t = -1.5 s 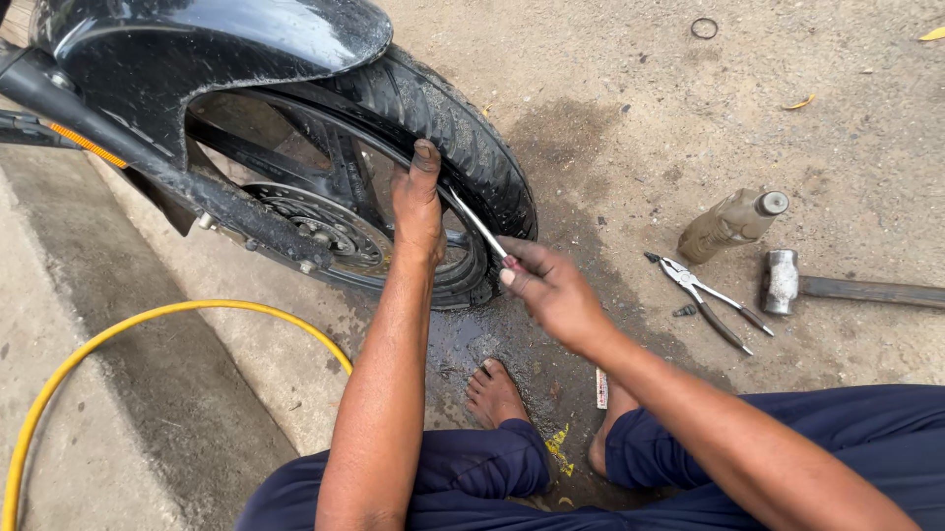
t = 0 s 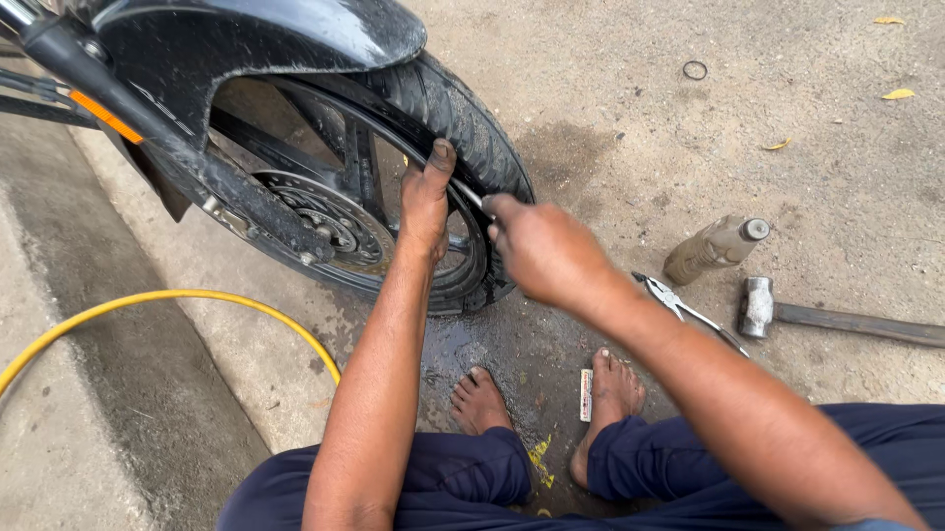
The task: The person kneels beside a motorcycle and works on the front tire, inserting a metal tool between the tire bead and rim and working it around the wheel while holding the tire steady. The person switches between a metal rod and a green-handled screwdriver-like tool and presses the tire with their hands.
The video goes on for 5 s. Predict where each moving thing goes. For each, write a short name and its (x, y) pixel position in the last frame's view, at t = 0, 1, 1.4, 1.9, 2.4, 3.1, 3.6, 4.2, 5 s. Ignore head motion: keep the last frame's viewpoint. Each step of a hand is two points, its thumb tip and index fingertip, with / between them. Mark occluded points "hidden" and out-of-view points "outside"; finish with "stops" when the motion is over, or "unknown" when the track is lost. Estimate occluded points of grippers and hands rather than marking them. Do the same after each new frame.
metal rod tool with red handle: (475, 199) (473, 188) (477, 185) (482, 180) (461, 185) (477, 181) (488, 179) (514, 236) (516, 230)
left hand: (443, 145)/(452, 151) (448, 147)/(450, 138) (413, 155)/(450, 131) (435, 134)/(432, 117) (443, 140)/(443, 122) (395, 154)/(426, 114) (448, 142)/(446, 119) (443, 146)/(440, 129) (448, 154)/(432, 135)
right hand: (490, 225)/(492, 206) (506, 223)/(504, 201) (460, 157)/(465, 150) (485, 151)/(519, 166) (528, 139)/(493, 174) (306, 78)/(344, 120) (501, 177)/(505, 168) (529, 252)/(536, 243) (529, 252)/(537, 231)

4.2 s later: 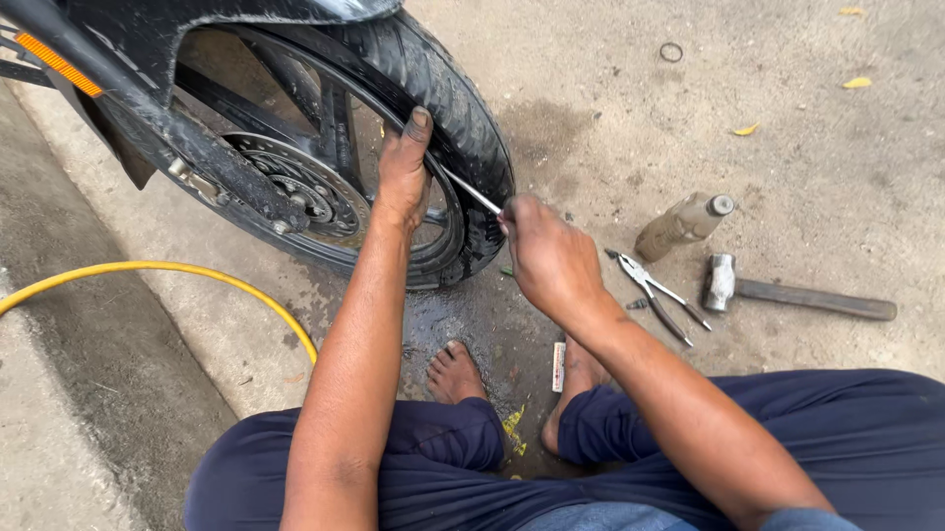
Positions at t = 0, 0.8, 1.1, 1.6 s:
metal rod tool with red handle: (490, 207) (493, 201) (471, 184) (456, 152)
right hand: (505, 223)/(512, 214) (504, 222)/(513, 202) (499, 217)/(491, 193) (498, 168)/(482, 163)

